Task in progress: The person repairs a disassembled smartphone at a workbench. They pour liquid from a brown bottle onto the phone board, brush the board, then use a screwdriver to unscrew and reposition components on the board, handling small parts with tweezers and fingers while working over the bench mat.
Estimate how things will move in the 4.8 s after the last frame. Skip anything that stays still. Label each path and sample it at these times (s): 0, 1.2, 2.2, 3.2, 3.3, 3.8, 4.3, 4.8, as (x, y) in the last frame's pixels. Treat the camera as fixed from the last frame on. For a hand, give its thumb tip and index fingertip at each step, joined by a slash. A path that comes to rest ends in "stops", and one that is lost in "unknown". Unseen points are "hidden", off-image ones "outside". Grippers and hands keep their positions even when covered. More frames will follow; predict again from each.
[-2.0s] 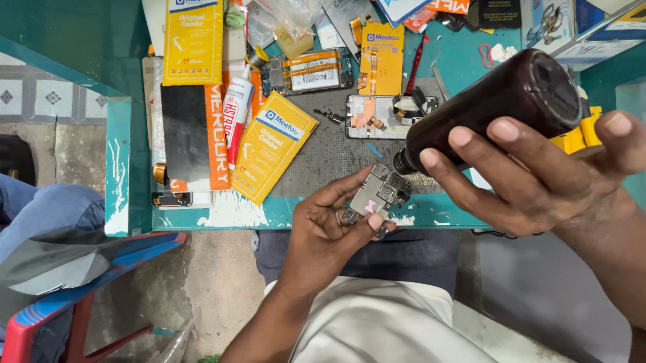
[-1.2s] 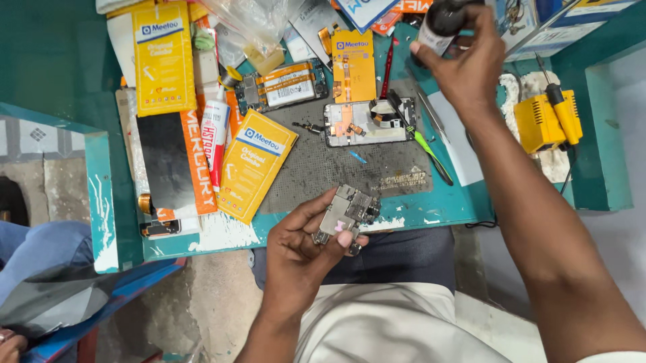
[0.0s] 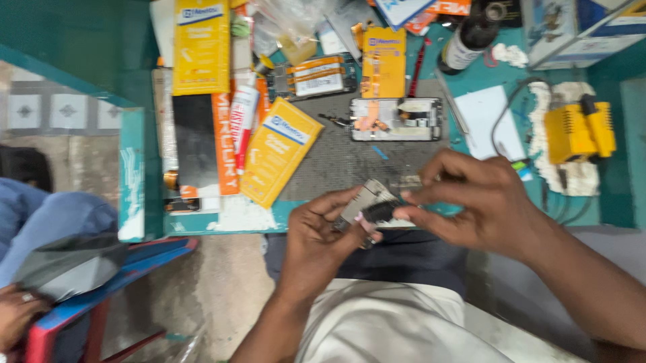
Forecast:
phone circuit board: (367, 205) (373, 203) (375, 206) (358, 202) (357, 200) (352, 189) (355, 189) (340, 189)
green and black toothbrush: (444, 192) (454, 178) (450, 183) (479, 173) (454, 194) (434, 206) (437, 207) (437, 192)
left hand: (371, 221)/(368, 189) (371, 216)/(372, 184) (377, 221)/(375, 188) (362, 212)/(345, 194) (364, 206)/(344, 192) (362, 197)/(351, 182) (358, 197)/(338, 184) (340, 195)/(323, 184)
right hand: (411, 204)/(416, 187) (425, 199)/(429, 182) (413, 206)/(445, 194) (420, 175)/(450, 178) (412, 187)/(443, 192) (403, 204)/(428, 202) (400, 206)/(431, 207) (402, 188)/(431, 192)

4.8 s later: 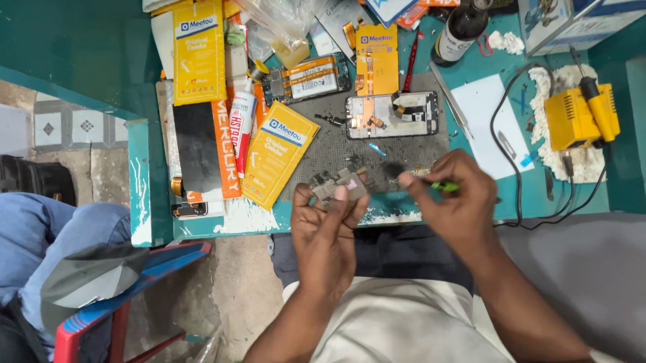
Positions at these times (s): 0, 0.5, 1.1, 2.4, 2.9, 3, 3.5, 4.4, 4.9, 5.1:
phone circuit board: (340, 188) (363, 184) (383, 181) (385, 192) (340, 193) (341, 191) (343, 199) (351, 197) (352, 198) (357, 199)
green and black toothbrush: (439, 186) (428, 194) (450, 203) (449, 211) (434, 91) (420, 102) stops
metal tweezers: (451, 100) (451, 100) (451, 100) (451, 100) (451, 100) (451, 100) (476, 91) (478, 206) (468, 216) (467, 198)
left hand: (340, 194)/(324, 184) (355, 192)/(341, 167) (353, 191)/(356, 169) (367, 210)/(355, 195) (326, 193)/(330, 181) (324, 195)/(333, 169) (306, 162)/(344, 158) (291, 154)/(341, 174) (296, 155)/(346, 175) (296, 157)/(351, 171)
right hand: (403, 184)/(432, 186) (396, 204)/(407, 171) (416, 195)/(420, 179) (421, 204)/(421, 183) (434, 98)/(443, 79) (463, 91)/(463, 79) (485, 106)/(495, 88) (427, 204)/(427, 187) (425, 207)/(461, 196) (434, 204)/(467, 192)

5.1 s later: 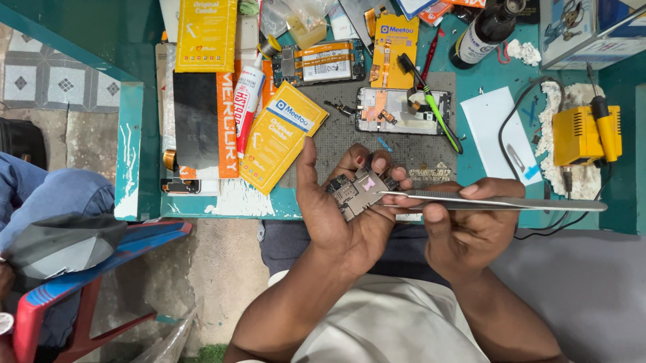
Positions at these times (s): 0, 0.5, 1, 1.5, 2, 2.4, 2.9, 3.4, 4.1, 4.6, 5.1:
phone circuit board: (359, 193) (359, 192) (359, 189) (363, 189) (357, 191) (360, 190) (359, 192) (357, 197) (361, 196) (323, 188) (367, 150)
metal tweezers: (493, 203) (491, 251) (488, 245) (487, 232) (478, 249) (423, 270) (458, 273) (487, 253) (534, 238) (453, 98) (453, 98)
yellow-handled soldering iron: (605, 125) (605, 125) (605, 125) (605, 125) (605, 125) (605, 125) (605, 125) (605, 125) (605, 125) (605, 125) (600, 149)
left hand: (300, 143)/(357, 164) (304, 141)/(359, 165) (310, 139)/(358, 162) (311, 139)/(360, 166) (306, 142)/(356, 169) (306, 144)/(360, 164) (302, 146)/(359, 170) (302, 149)/(357, 172) (316, 152)/(384, 161) (309, 169)/(322, 144) (353, 152)/(342, 125)
right hand: (436, 206)/(470, 198) (417, 219)/(463, 215) (415, 218)/(458, 215) (420, 210)/(429, 198) (410, 225)/(443, 217) (386, 239)/(404, 242) (403, 252)/(418, 244) (427, 229)/(456, 227) (488, 194)/(498, 183) (466, 119)/(484, 104) (580, 165)/(587, 166)

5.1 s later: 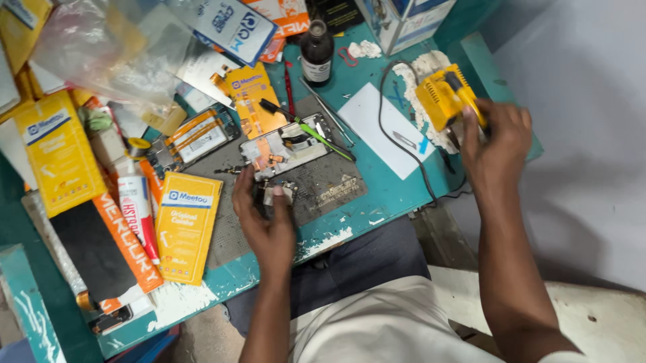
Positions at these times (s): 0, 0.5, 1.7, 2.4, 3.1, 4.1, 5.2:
yellow-handled soldering iron: (467, 99) (303, 230) (331, 275) (324, 285) (327, 272) (328, 278) (328, 257)
small scalpel blade: (405, 140) (405, 140) (404, 125) (346, 227) hidden (367, 118) (367, 118)
left hand: (276, 193)/(253, 175) (317, 223)/(330, 217) (330, 275)/(326, 278) (330, 281)/(318, 281) (335, 259)/(326, 258) (342, 265)/(331, 265) (333, 246)/(338, 238)
right hand: (469, 112)/(475, 110) (392, 172)/(403, 171) (408, 125)/(414, 120) (355, 230)/(352, 223) (394, 94)/(390, 87) (547, 208)/(512, 194) outside

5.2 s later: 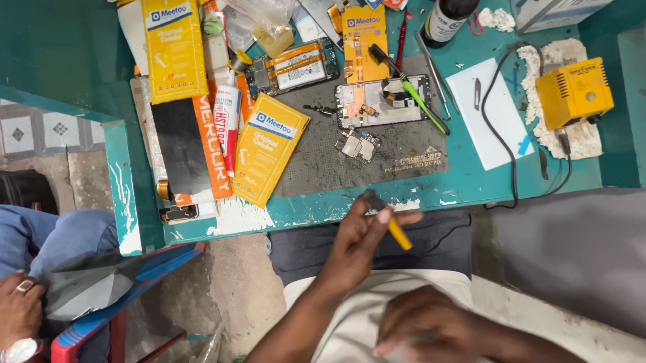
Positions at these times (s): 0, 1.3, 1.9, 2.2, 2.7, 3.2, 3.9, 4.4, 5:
phone circuit board: (357, 146) (380, 160) (410, 185) (388, 175) (396, 180) (398, 184) (392, 184) (388, 180) (386, 183)
yellow-handled soldering iron: (390, 221) (470, 193) (478, 183) (496, 243) (487, 252) (490, 255) (496, 241) (490, 253) (485, 260)
left hand: (385, 215)/(389, 210) (364, 167)/(353, 156) (403, 215)/(393, 144) (374, 201)/(376, 134) (383, 206)/(389, 135) (388, 213)/(392, 137) (380, 209)/(387, 134) (377, 204)/(381, 133) (376, 209)/(376, 137)
right hand: (409, 358)/(382, 353) (465, 212)/(465, 178) (437, 199)/(469, 162) (503, 264)/(501, 224) (473, 245)/(470, 225) (475, 251)/(473, 232) (489, 240)/(484, 214) (480, 255)/(475, 227) (470, 257)/(467, 240)

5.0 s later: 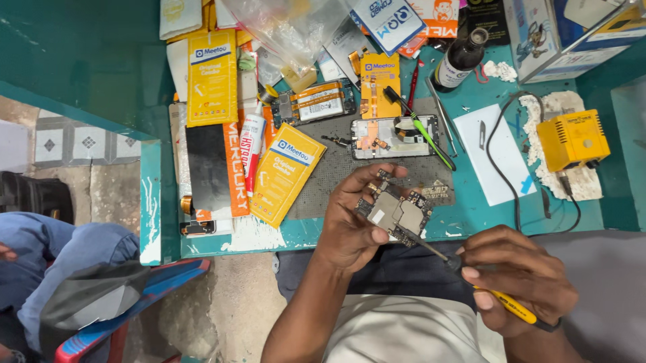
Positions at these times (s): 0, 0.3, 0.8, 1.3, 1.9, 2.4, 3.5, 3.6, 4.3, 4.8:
phone circuit board: (396, 211) (392, 214) (394, 215) (392, 211) (394, 212) (383, 183) (395, 205) (394, 205) (396, 204) (391, 197)
yellow-handled soldering iron: (489, 291) (489, 283) (488, 279) (483, 287) (485, 285) (505, 265) (467, 278) stops
left hand: (385, 235)/(387, 168) (383, 242)/(386, 173) (384, 242)/(388, 173) (385, 237)/(384, 169) (386, 236)/(388, 170) (367, 184)/(386, 155) (378, 205)/(375, 192) (377, 205)/(374, 192) (376, 206)/(375, 194) (370, 202)/(368, 193)
right hand: (474, 287)/(472, 271) (476, 277)/(473, 256) (476, 274)/(474, 253) (469, 283)/(466, 263) (470, 280)/(468, 262) (504, 273)/(498, 241) (449, 271)/(444, 253) (448, 269)/(443, 253) (447, 259)/(442, 244) (446, 262)/(439, 245)

